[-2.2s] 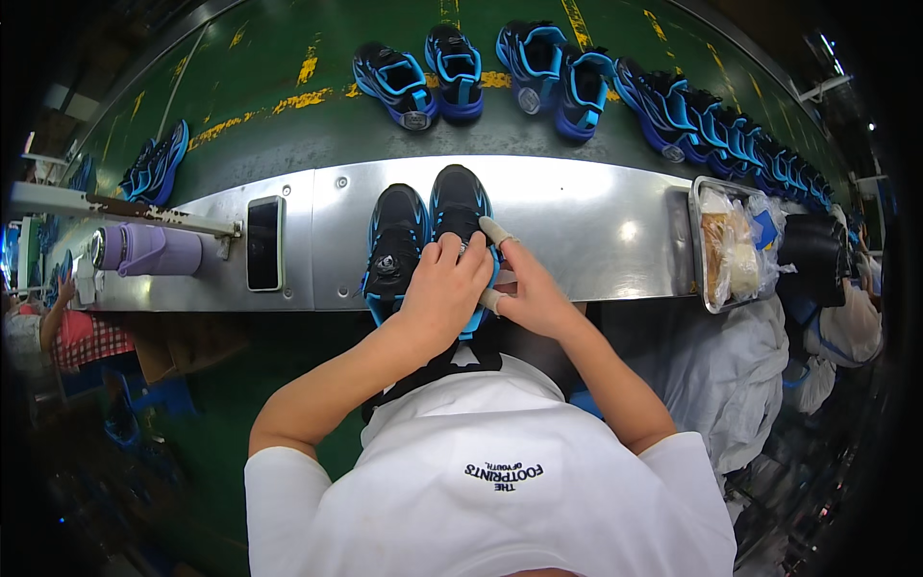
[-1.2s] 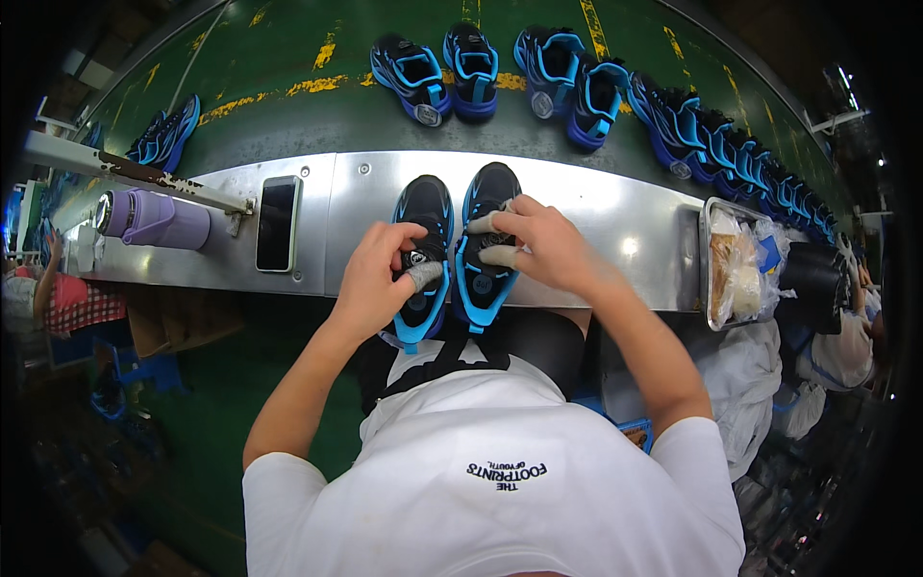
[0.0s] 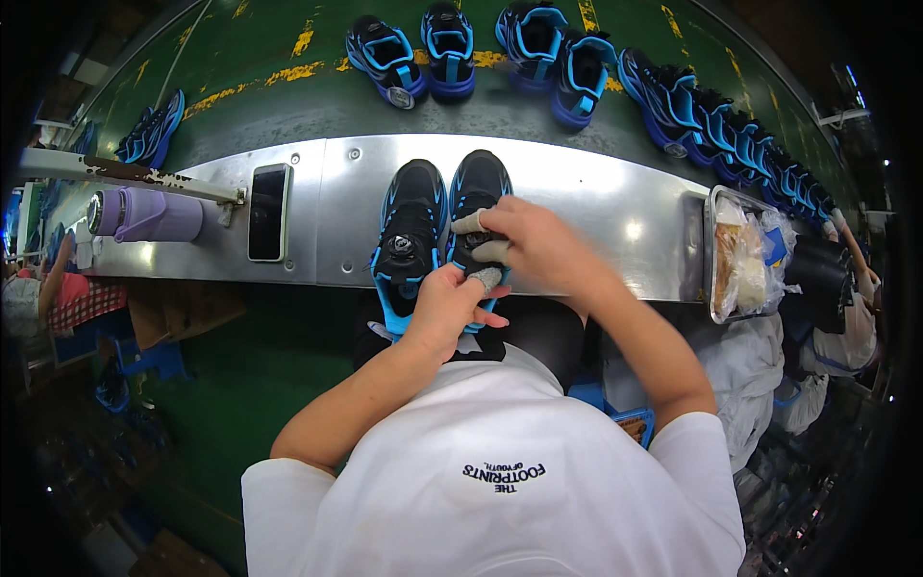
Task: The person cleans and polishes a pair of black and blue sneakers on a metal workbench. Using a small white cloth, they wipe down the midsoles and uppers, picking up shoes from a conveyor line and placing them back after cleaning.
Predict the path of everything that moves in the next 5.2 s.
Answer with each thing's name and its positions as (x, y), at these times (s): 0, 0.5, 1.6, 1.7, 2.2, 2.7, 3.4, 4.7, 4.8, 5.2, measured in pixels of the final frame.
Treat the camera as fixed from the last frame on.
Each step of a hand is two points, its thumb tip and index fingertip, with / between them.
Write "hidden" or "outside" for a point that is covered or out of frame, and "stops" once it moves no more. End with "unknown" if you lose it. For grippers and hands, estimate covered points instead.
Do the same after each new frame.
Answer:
black and blue sneaker: (408, 241) (408, 241) (408, 241) (408, 241) (467, 249) (476, 250) (496, 245) (522, 229) (523, 227) (541, 226)
black and blue sneaker: (477, 234) (485, 241) (502, 238) (505, 239) (571, 267) stops
left hand: (483, 279)/(496, 272) (498, 282)/(515, 276) (538, 278)/(552, 271) (540, 279)/(553, 274) (477, 262)/(475, 236) (486, 260)/(499, 234) (527, 266)/(535, 225) (544, 232)/(533, 212) (548, 241)/(549, 218) (571, 239)/(562, 215)
right hand: (480, 262)/(467, 235) (497, 264)/(490, 237) (538, 260)/(518, 228) (533, 264)/(518, 234) (492, 162)/(492, 143) (457, 149)/(460, 147) (476, 143)/(480, 142) (502, 128)/(504, 128) (502, 128)/(503, 128) (519, 128)/(520, 129)

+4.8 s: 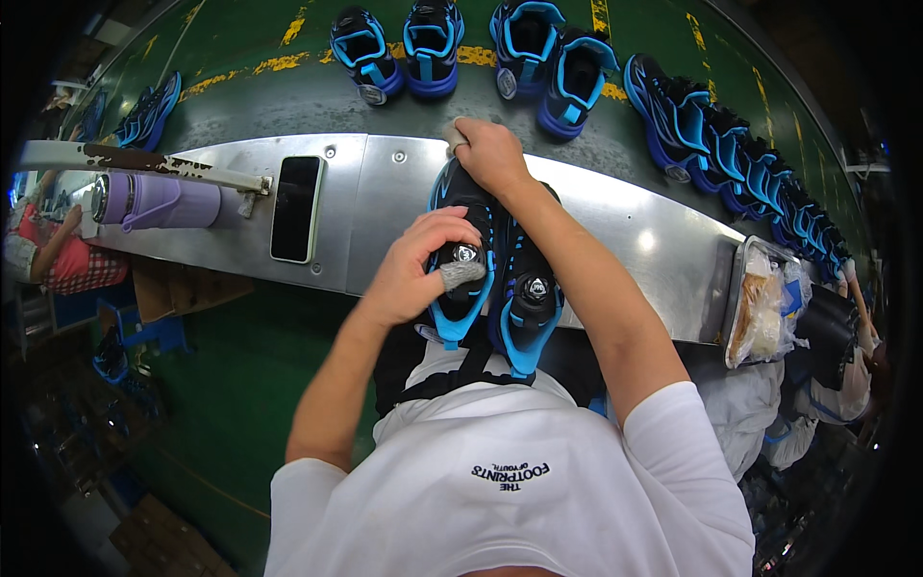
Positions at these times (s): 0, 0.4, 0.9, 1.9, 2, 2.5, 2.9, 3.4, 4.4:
black and blue sneaker: (463, 248) (484, 248) (496, 255) (543, 282) (542, 281) (546, 273) (555, 248) (437, 10) (432, 47)
black and blue sneaker: (531, 283) (531, 283) (531, 283) (531, 283) (531, 283) (568, 291) (586, 273) (474, 60) (478, 74)
black and blue sneaker: (525, 45) (525, 45) (525, 45) (525, 45) (525, 45) (525, 45) (533, 46) (586, 59) (536, 229)
black and blue sneaker: (575, 85) (575, 85) (575, 85) (575, 85) (575, 85) (575, 85) (584, 81) (646, 100) (597, 285)
left hand: (469, 273)/(474, 247) (500, 272)/(493, 244) (498, 244)/(507, 248) (517, 304)/(523, 283) (498, 321)/(502, 321) (578, 404)/(589, 367) (615, 342)/(603, 330) (472, 46)/(458, 51) (590, 249)/(607, 224)
right hand: (451, 137)/(456, 136) (471, 138)/(475, 138) (483, 155)/(483, 142) (558, 315)/(537, 255) (551, 310)/(526, 273) (553, 286)/(541, 232) (532, 79)/(556, 60) (627, 99)/(638, 86) (650, 309)/(653, 276)

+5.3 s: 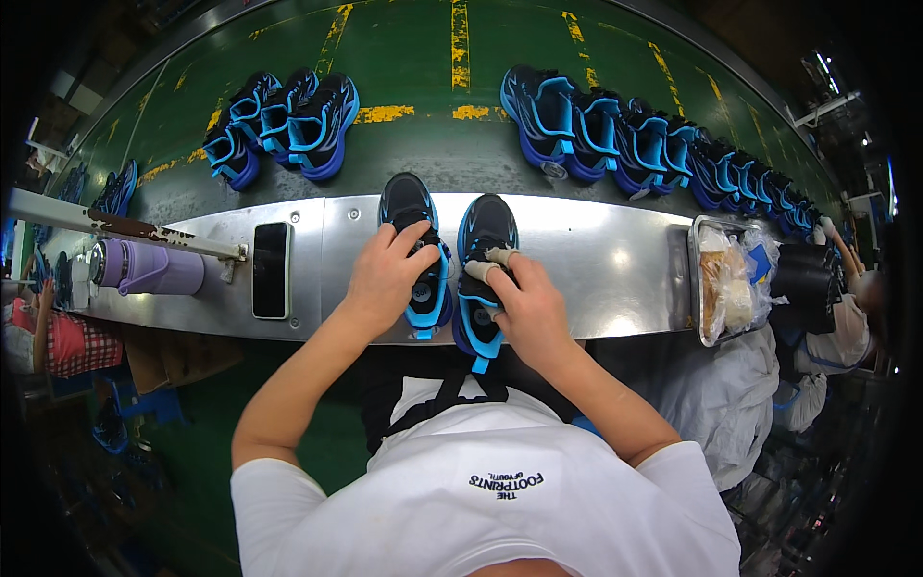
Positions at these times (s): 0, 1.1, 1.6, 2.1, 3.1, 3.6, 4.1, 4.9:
black and blue sneaker: (415, 252) (427, 255) (433, 257) (441, 262) (446, 255) stops
black and blue sneaker: (485, 277) (521, 299) (528, 299) (535, 298) (545, 303) (569, 311) (534, 303) (532, 307)
left hand: (414, 266)/(431, 256) (465, 309)/(467, 264) (489, 292)/(487, 276) (493, 288)/(508, 252) (546, 359)/(542, 348) (582, 354)/(594, 351) (538, 363)/(541, 341) (550, 352)/(559, 345)
right hand: (499, 307)/(481, 272) (519, 342)/(529, 298) (543, 326)/(538, 302) (554, 326)/(545, 298) (571, 334)/(559, 329) (605, 341)/(600, 319) (568, 334)/(555, 312) (568, 336)/(553, 319)

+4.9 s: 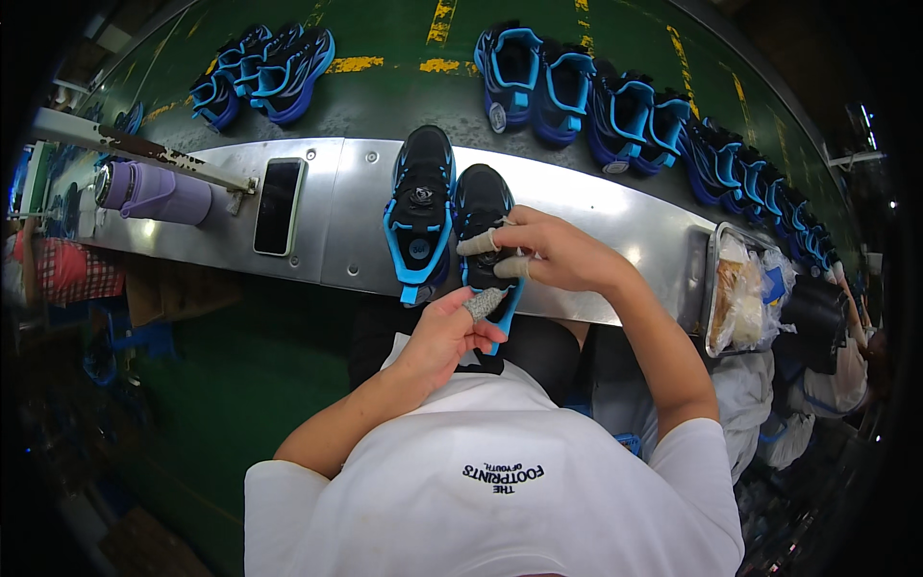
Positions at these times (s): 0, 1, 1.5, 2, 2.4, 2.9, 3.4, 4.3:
black and blue sneaker: (421, 206) (421, 206) (421, 206) (421, 206) (461, 214) (480, 230) (476, 232) (478, 224)
black and blue sneaker: (486, 252) (512, 249) (523, 253) (531, 250) (552, 258) stops
left hand: (481, 297)/(498, 293) (527, 292)/(542, 292) (546, 306)/(565, 300) (570, 298)/(583, 298) (543, 204)/(549, 180) (536, 196)/(544, 163) (531, 192)/(538, 164) (494, 224)/(509, 227)
right hand: (499, 276)/(483, 253) (538, 266)/(531, 238) (560, 276)/(558, 249) (573, 273)/(567, 243) (534, 136)/(535, 116) (493, 129)/(487, 118) (482, 128)/(477, 117) (523, 206)/(497, 183)

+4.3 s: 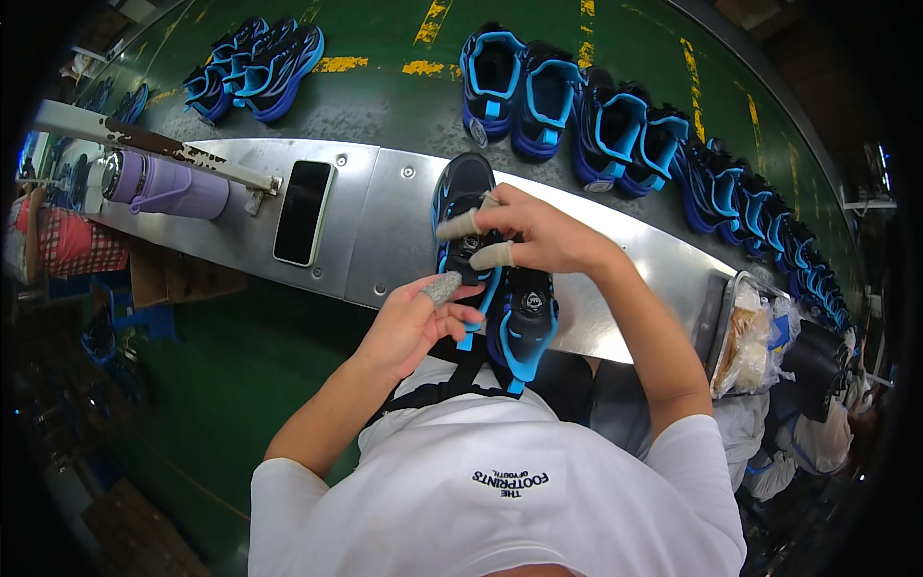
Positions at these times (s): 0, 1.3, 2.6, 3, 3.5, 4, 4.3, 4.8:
black and blue sneaker: (467, 245) (495, 255) (538, 277) (552, 249) (155, 99) (167, 96) stops
black and blue sneaker: (526, 299) (526, 299) (592, 320) (618, 285) (177, 91) (187, 87) stops
black and blue sneaker: (492, 81) (492, 81) (495, 73) (507, 59) (226, 81) (171, 181) (181, 187) (190, 189)
black and blue sneaker: (545, 104) (545, 104) (568, 93) (606, 81) (199, 81) (108, 166) (117, 184) (122, 193)
left hand: (447, 280)/(468, 280) (523, 284)/(508, 264) (637, 431)/(633, 396) (684, 375)/(681, 356) (130, 104)/(137, 104) (103, 186)/(109, 161) (117, 187)/(113, 166) (119, 195)/(122, 182)
right hand: (479, 263)/(451, 233) (511, 306)/(511, 242) (547, 119)/(562, 70) (594, 87)/(609, 77) (154, 106)/(170, 93) (97, 213)/(98, 190) (124, 188)/(117, 168) (129, 208)/(123, 183)

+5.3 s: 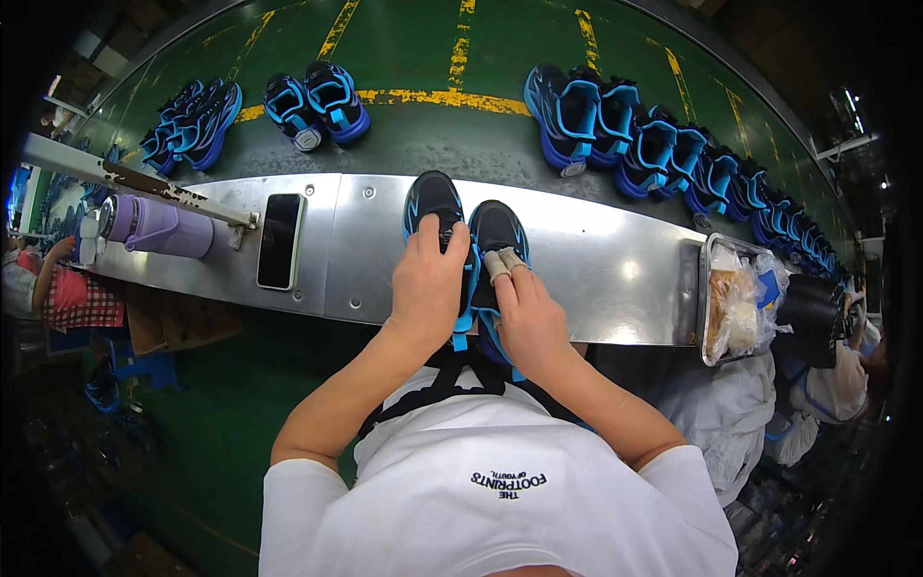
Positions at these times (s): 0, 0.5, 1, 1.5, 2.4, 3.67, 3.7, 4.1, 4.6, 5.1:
black and blue sneaker: (438, 252) (450, 276) (458, 296) (484, 290) (511, 284) (562, 300) (563, 300) (574, 301) (595, 309) (613, 307)
black and blue sneaker: (500, 283) (518, 308) (529, 331) (546, 315) (576, 311) (613, 323) (614, 323) (622, 323) (636, 330) (650, 330)
left hand: (449, 266)/(459, 221) (464, 298)/(475, 255) (483, 313)/(483, 278) (490, 292)/(499, 279) (545, 344)/(544, 289) (555, 309)/(571, 283) (552, 306)/(567, 280) (574, 330)/(591, 304) (595, 317)/(609, 296) (649, 376)/(650, 368)
right hand: (504, 302)/(497, 267) (513, 323)/(510, 295) (515, 362)/(510, 321) (553, 328)/(541, 302) (593, 342)/(577, 324) (617, 341)/(609, 319) (618, 340)/(610, 317) (624, 340)/(616, 321) (643, 346)/(633, 325) (656, 352)/(646, 330)

